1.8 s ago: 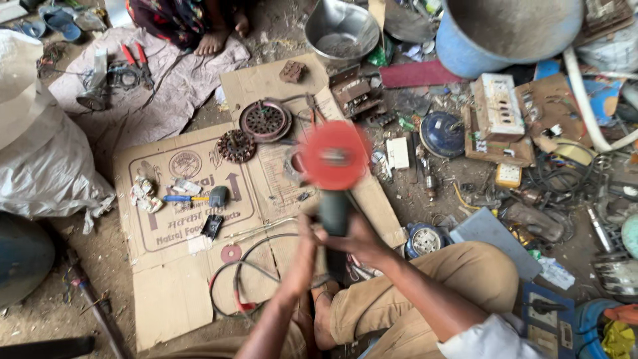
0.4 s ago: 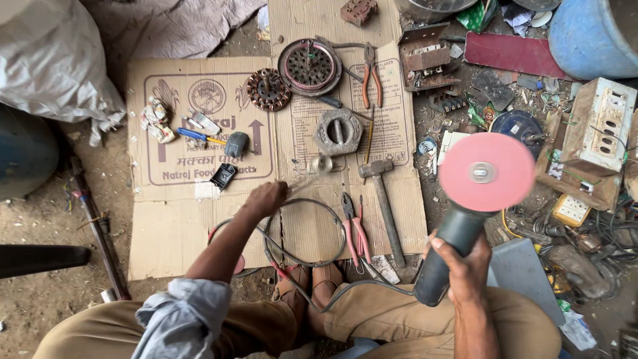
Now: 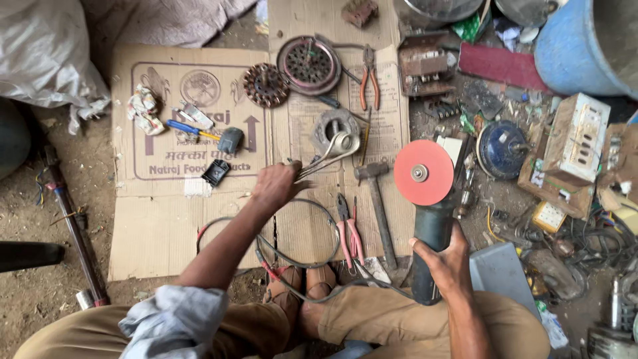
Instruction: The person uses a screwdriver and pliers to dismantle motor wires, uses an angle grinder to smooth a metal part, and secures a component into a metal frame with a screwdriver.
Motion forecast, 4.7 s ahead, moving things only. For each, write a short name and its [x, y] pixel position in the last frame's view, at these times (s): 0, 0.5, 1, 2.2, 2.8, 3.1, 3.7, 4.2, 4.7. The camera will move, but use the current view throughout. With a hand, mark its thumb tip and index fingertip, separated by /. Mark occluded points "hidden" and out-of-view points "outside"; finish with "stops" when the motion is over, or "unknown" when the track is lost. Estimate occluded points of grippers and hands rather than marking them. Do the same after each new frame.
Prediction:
angle grinder with red disc: [434, 214] [410, 198] [410, 195] [387, 182] stops
left hand: [310, 184]/[294, 177] [298, 170]/[299, 159] [304, 167]/[292, 168] [297, 163]/[297, 164] [300, 165]/[297, 167] [300, 165]/[297, 167] [297, 166]/[297, 165] stops
right hand: [414, 241]/[428, 224] [399, 226]/[414, 207] [400, 226]/[415, 208] [379, 209]/[401, 182] [377, 207]/[396, 184] [377, 208]/[401, 183] [373, 207]/[403, 179] [375, 207]/[401, 180] [375, 206]/[397, 182]

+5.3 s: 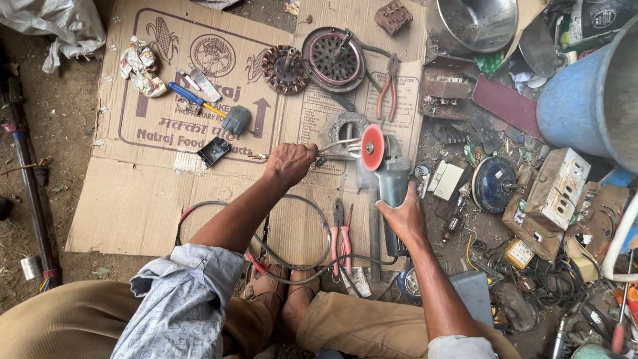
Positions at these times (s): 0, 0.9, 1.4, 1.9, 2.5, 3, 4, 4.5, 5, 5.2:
angle grinder with red disc: [392, 179] [391, 180] [391, 180] [391, 180] [396, 180] [398, 182] [393, 182] [394, 185] [441, 191] [446, 201]
coiled metal heating element: [325, 151] [326, 151] [326, 150] [326, 151] [322, 158] [322, 159] [322, 159] [307, 153] [306, 166] [309, 170]
left hand: [304, 155]/[303, 153] [304, 154]/[302, 154] [305, 156]/[303, 155] [307, 155]/[303, 156] [301, 164]/[301, 159] [305, 163]/[300, 164] [303, 162]/[299, 163] [290, 156]/[285, 158] [299, 169]/[290, 171] [303, 177]/[296, 181]
right hand: [379, 203]/[401, 183] [379, 204]/[404, 186] [380, 204]/[399, 189] [379, 204]/[399, 188] [384, 206]/[406, 186] [385, 206]/[406, 189] [379, 207]/[400, 190] [383, 210]/[401, 190] [419, 212]/[436, 193] [424, 220]/[441, 202]

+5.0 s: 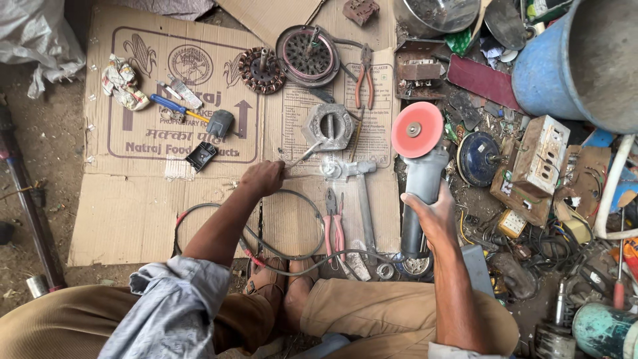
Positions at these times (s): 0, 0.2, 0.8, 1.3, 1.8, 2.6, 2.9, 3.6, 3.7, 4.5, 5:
angle grinder with red disc: [424, 175] [429, 183] [455, 188] [538, 238] [536, 270] [521, 263] [509, 266] [497, 264] [495, 264] [487, 262] [485, 259]
coiled metal heating element: [295, 167] [298, 170] [289, 168] [279, 173] stops
small metal coil ring: [385, 271] [385, 271] [385, 271] [385, 271] [387, 255] [393, 218] [380, 202] [350, 200] [336, 203] [329, 196] [331, 190]
left hand: [288, 171]/[280, 174] [294, 178]/[287, 183] [278, 181]/[281, 170] [323, 201]/[328, 197] [388, 265]/[388, 263] [389, 229]/[392, 219] [374, 217]/[375, 205] [345, 210]/[346, 186] [332, 213]/[331, 191] [327, 205]/[322, 185] [332, 195]/[329, 157]
right hand: [404, 197]/[420, 177] [409, 203]/[425, 185] [433, 210]/[452, 182] [509, 259]/[499, 239] [512, 291]/[500, 267] [497, 282]/[497, 248] [485, 285]/[480, 262] [473, 283]/[470, 262] [473, 283]/[475, 260] [466, 279]/[470, 256] [463, 276]/[468, 255]

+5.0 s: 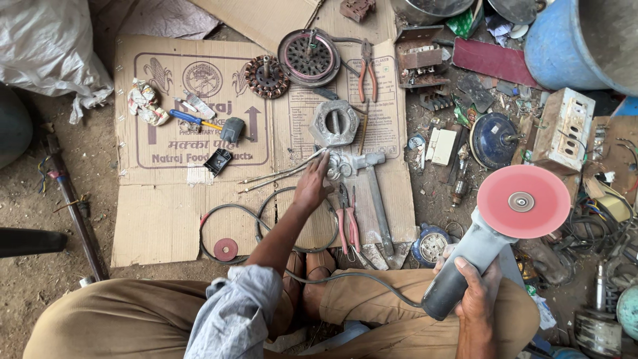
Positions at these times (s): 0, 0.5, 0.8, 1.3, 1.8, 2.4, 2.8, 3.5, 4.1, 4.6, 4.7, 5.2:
angle grinder with red disc: [482, 241] [469, 239] [465, 241] [464, 247] [457, 243] [457, 244] [412, 208] [388, 172] [369, 172] stops
coiled metal heating element: [285, 173] [287, 171] [292, 176] [292, 174] [297, 164] [321, 165] [317, 153] [314, 152] stops
left hand: [335, 189]/[327, 152] [271, 180]/[267, 173] [278, 189]/[270, 178] [266, 186]/[272, 175] [270, 177]/[281, 168] [310, 177]/[302, 175] [306, 157]/[296, 172] [299, 152]/[288, 168] [300, 154]/[292, 165] stops
right hand: [459, 260]/[466, 238] [445, 259]/[459, 234] [443, 261]/[457, 236] [442, 265]/[456, 241] [434, 262]/[451, 237] [434, 263]/[450, 236] [395, 233]/[412, 208] [377, 199]/[396, 180] [364, 195]/[390, 166] [362, 195]/[380, 172] stops

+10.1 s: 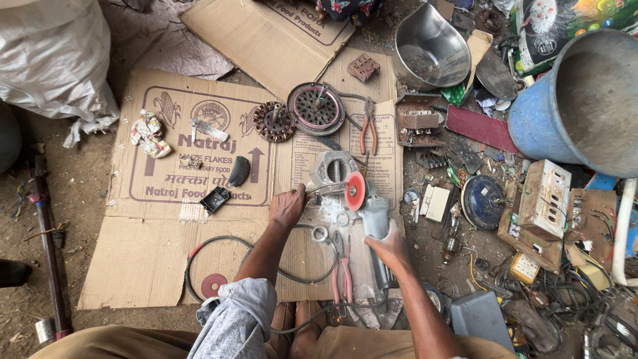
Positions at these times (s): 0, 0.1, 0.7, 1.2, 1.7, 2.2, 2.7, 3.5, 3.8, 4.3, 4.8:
coiled metal heating element: [317, 192] [318, 193] [328, 193] [329, 193] [330, 192] [331, 191] [330, 192] stops
left hand: [304, 194]/[299, 193] [307, 195]/[299, 194] [323, 195]/[318, 199] [325, 194]/[321, 196] [323, 196]/[320, 196] [324, 194]/[321, 196] [324, 196]/[321, 197] [317, 198]/[319, 196] stops

